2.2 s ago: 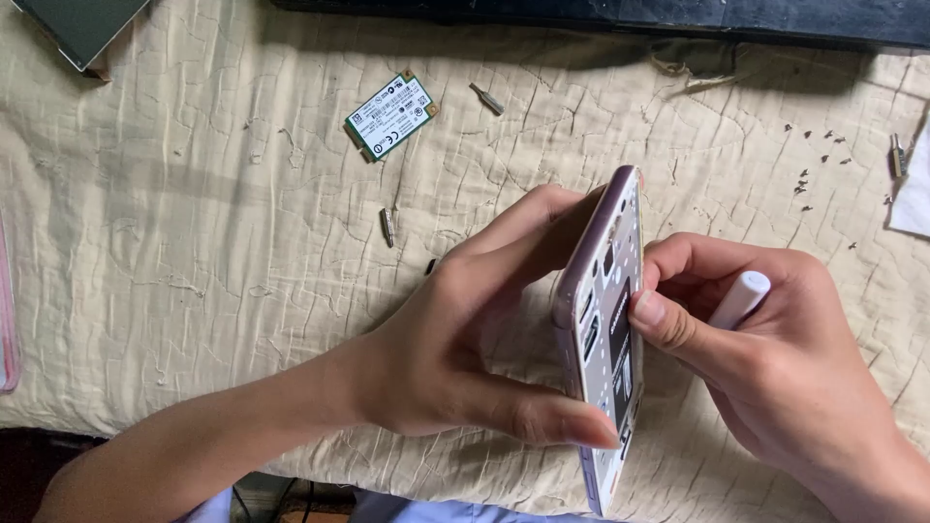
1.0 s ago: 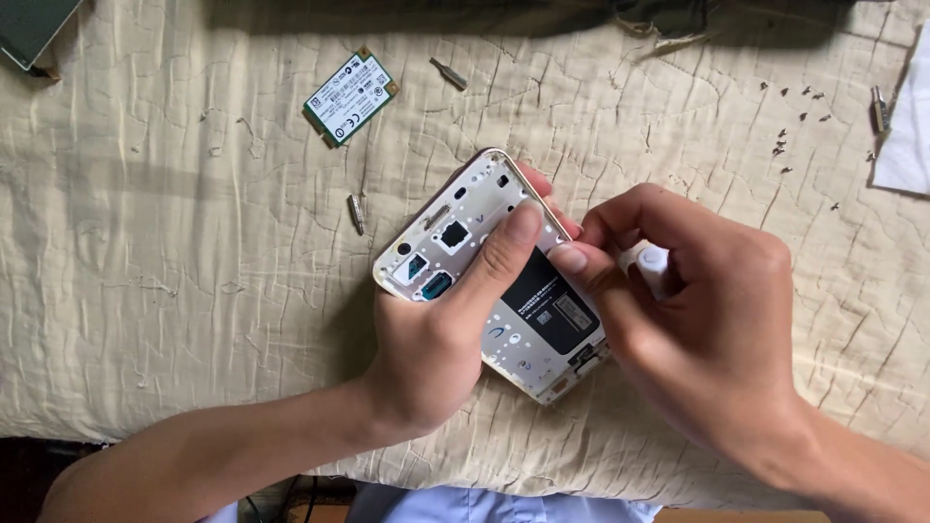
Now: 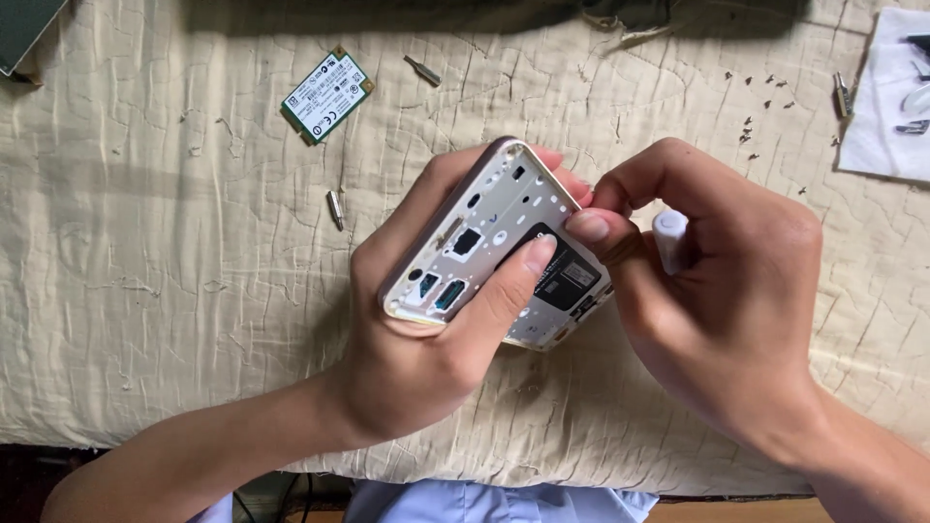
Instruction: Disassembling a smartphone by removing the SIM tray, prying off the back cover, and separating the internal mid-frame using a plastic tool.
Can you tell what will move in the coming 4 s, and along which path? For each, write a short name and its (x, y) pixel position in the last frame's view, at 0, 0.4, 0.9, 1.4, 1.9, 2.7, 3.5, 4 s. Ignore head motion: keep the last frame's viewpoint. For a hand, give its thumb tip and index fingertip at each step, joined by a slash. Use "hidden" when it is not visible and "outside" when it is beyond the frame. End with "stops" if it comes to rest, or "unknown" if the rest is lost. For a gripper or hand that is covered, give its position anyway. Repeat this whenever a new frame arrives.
pink Samsung smartphone: (501, 250) (477, 264) (503, 361) (509, 349) (544, 353) (542, 337) (543, 353) (518, 366)
white-handled screwdriver tool: (670, 240) (727, 254) (703, 321) (677, 375) hidden hidden hidden (716, 395)
left hand: (541, 243)/(541, 162) (529, 256)/(543, 178) (458, 294)/(585, 267) unknown
right hand: (579, 202)/(607, 240) (572, 208)/(606, 231) (583, 286)/(583, 257) (530, 336)/(568, 290) (565, 352)/(601, 346) (546, 345)/(612, 366) (538, 363)/(599, 372) (637, 346)/(633, 310)

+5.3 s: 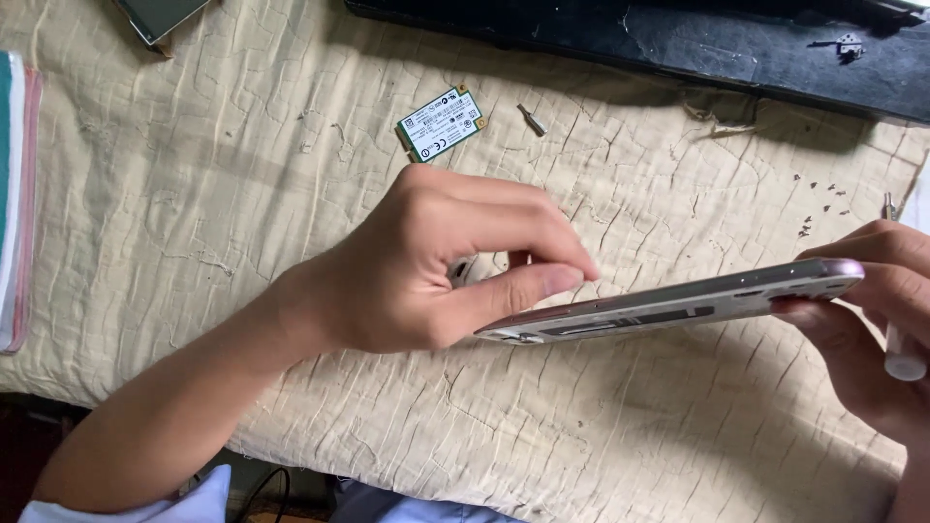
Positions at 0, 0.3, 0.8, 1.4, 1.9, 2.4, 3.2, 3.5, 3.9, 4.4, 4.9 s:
pink Samsung smartphone: (676, 302) (703, 296) (710, 318) (710, 324) (695, 321) (708, 383) (716, 343) (690, 349) (683, 340) (676, 347) (681, 350)
white-handled screwdriver tool: (904, 353) (921, 365) hidden hidden hidden hidden (890, 411) (887, 395) (873, 376) (884, 377) (888, 376)
pink SIM tray: hidden hidden (614, 303) (618, 324) (612, 321) (599, 381) (615, 357) (603, 360) (608, 346) (576, 362) (606, 355)
left hand: (575, 283)/(582, 296) (557, 296)/(565, 291) (538, 244)/(518, 303) (582, 330)/(570, 322) (564, 305)/(551, 329) (540, 338)/(526, 363) (584, 320)/(531, 346) (575, 373)/(555, 380) (570, 320)/(528, 364) (539, 370)/(553, 367) (590, 365)/(565, 354)
right hand: (779, 309)/(793, 286) (813, 303)/(814, 283) (820, 333)/(822, 306) (790, 314)/(803, 348) (815, 316)/(801, 306) (816, 387)/(800, 368) (793, 325)/(787, 360) (770, 330)/(789, 328) (767, 325)/(785, 307) (787, 317)/(815, 306) (811, 307)/(833, 318)

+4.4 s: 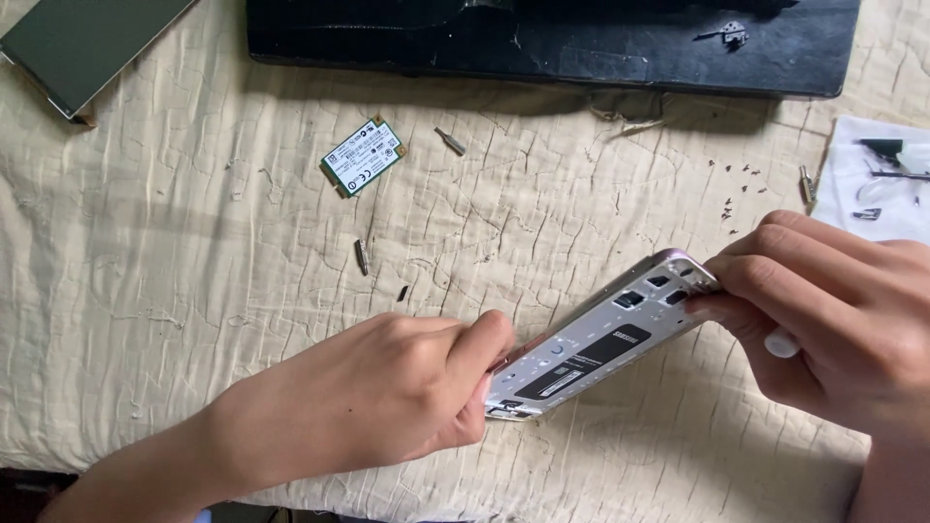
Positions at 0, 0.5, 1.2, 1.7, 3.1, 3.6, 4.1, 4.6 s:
pink Samsung smartphone: (596, 337) (597, 340) (621, 361) (639, 372) (534, 230) stops
white-handled screwdriver tool: (783, 341) (785, 341) (808, 357) (834, 409) (578, 412) stops
pink SIM tray: (504, 363) (526, 353) (541, 380) (548, 397) (467, 281) stops
left hand: (474, 376)/(485, 371) (516, 365)/(489, 358) (515, 380)/(484, 408) (494, 379)/(472, 443) (462, 312)/(456, 247) (460, 315)/(466, 271) (459, 316)/(470, 272) (454, 298)/(468, 266)
right hand: (692, 295)/(720, 280) (708, 283)/(735, 290) (717, 300)/(735, 294) (750, 328)/(774, 313) (577, 366)/(552, 329) (569, 355)/(559, 336) (573, 344)/(563, 329) (576, 340)/(568, 339)

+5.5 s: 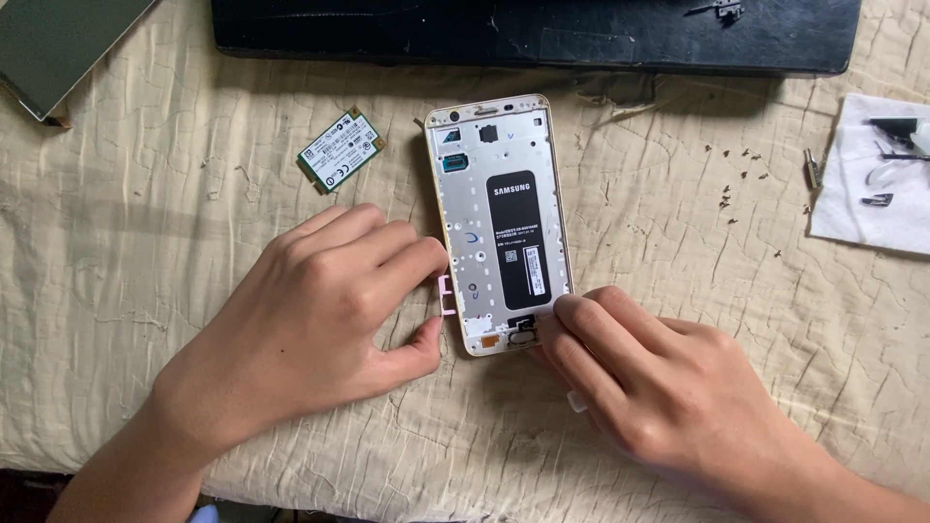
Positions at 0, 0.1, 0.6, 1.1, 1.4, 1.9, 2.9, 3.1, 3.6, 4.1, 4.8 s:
pink Samsung smartphone: (500, 225) (499, 227) (496, 230) (492, 231) (481, 233) (528, 315) (594, 343) (590, 354) (595, 328) (593, 303) (582, 317)
white-handled screwdriver tool: (578, 401) (578, 402) (580, 400) (585, 400) (583, 399) (676, 350) (760, 322) (761, 337) (738, 348) (795, 341) (769, 330)
pink SIM tray: (446, 295) (447, 297) (447, 303) (444, 305) (442, 313) (479, 402) (437, 246) (483, 256) (459, 226) stops
left hand: (433, 313)/(433, 273) (435, 316)/(429, 282) (436, 318)/(422, 292) (437, 321)/(427, 296) (437, 328)/(421, 303) (461, 410)/(475, 385) (430, 248)/(425, 248) (455, 260)/(476, 236) (498, 375)/(522, 312) (478, 339)/(514, 284) (493, 381)/(519, 304)
right hand: (571, 338)/(563, 336) (568, 340)/(564, 336) (559, 338)/(562, 326) (565, 336)/(568, 336) (575, 335)/(569, 335) (572, 374)/(624, 191) (645, 343)/(636, 323) (678, 302)/(641, 334) (649, 337)/(627, 311) (673, 299)/(710, 252) (666, 284)/(674, 267)

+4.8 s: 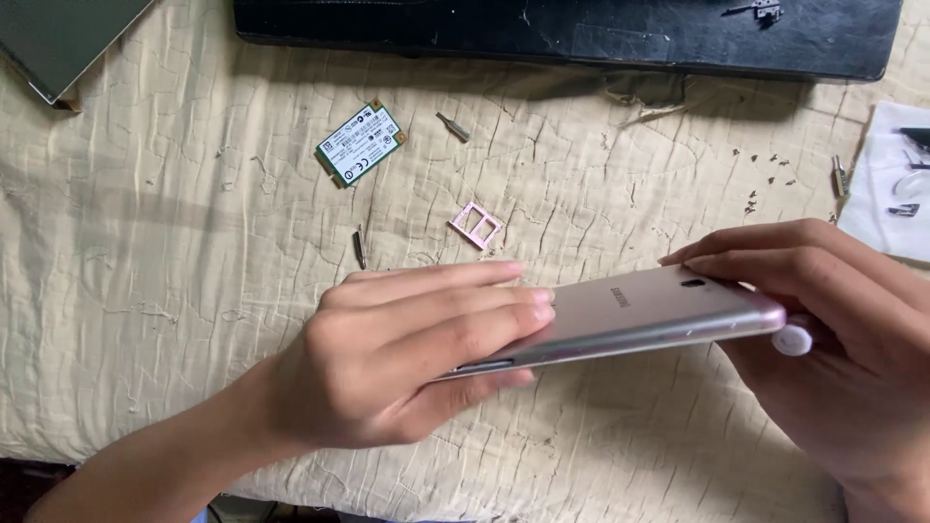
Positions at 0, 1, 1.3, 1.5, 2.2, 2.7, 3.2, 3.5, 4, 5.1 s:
pink Samsung smartphone: (603, 320) (571, 364) (557, 434) (553, 422) (542, 369) (533, 373) (530, 375) (543, 383) (543, 365) (561, 370)
white-handled screwdriver tool: (792, 338) (729, 427) (720, 426) (711, 424) (686, 420) (694, 407) (682, 406) (675, 434) (668, 401) hidden
left hand: (516, 382)/(544, 305) (514, 440)/(503, 341) outside/(547, 380) (566, 491)/(511, 356) (506, 422)/(495, 345) (521, 463)/(495, 348) (553, 475)/(553, 290) (636, 502)/(568, 328) (622, 447)/(564, 323) (661, 473)/(617, 316)
right hand: (687, 288)/(695, 271) (695, 360)/(674, 302) unknown

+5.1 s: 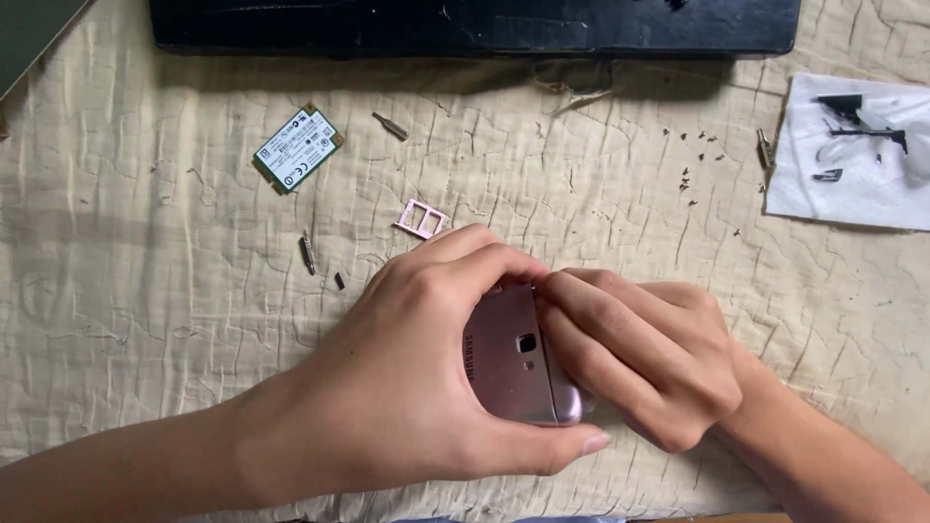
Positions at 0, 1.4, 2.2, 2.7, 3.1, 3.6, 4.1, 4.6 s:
pink Samsung smartphone: (501, 356) (502, 342) (475, 377) (471, 307) (463, 354) (462, 335) (457, 337) (463, 331)
left hand: (596, 446)/(557, 299) (572, 423)/(517, 296) (582, 418)/(537, 326) (536, 450)/(551, 430) (530, 456)/(498, 317) (506, 450)/(506, 433) (550, 464)/(513, 410) (554, 460)/(507, 408)
right hand: (574, 335)/(558, 315) (557, 309)/(543, 296) (583, 371)/(585, 388) (538, 448)/(585, 442) (551, 428)/(566, 435) (564, 427)/(574, 435) (558, 462)/(569, 427) (564, 465)/(565, 408)

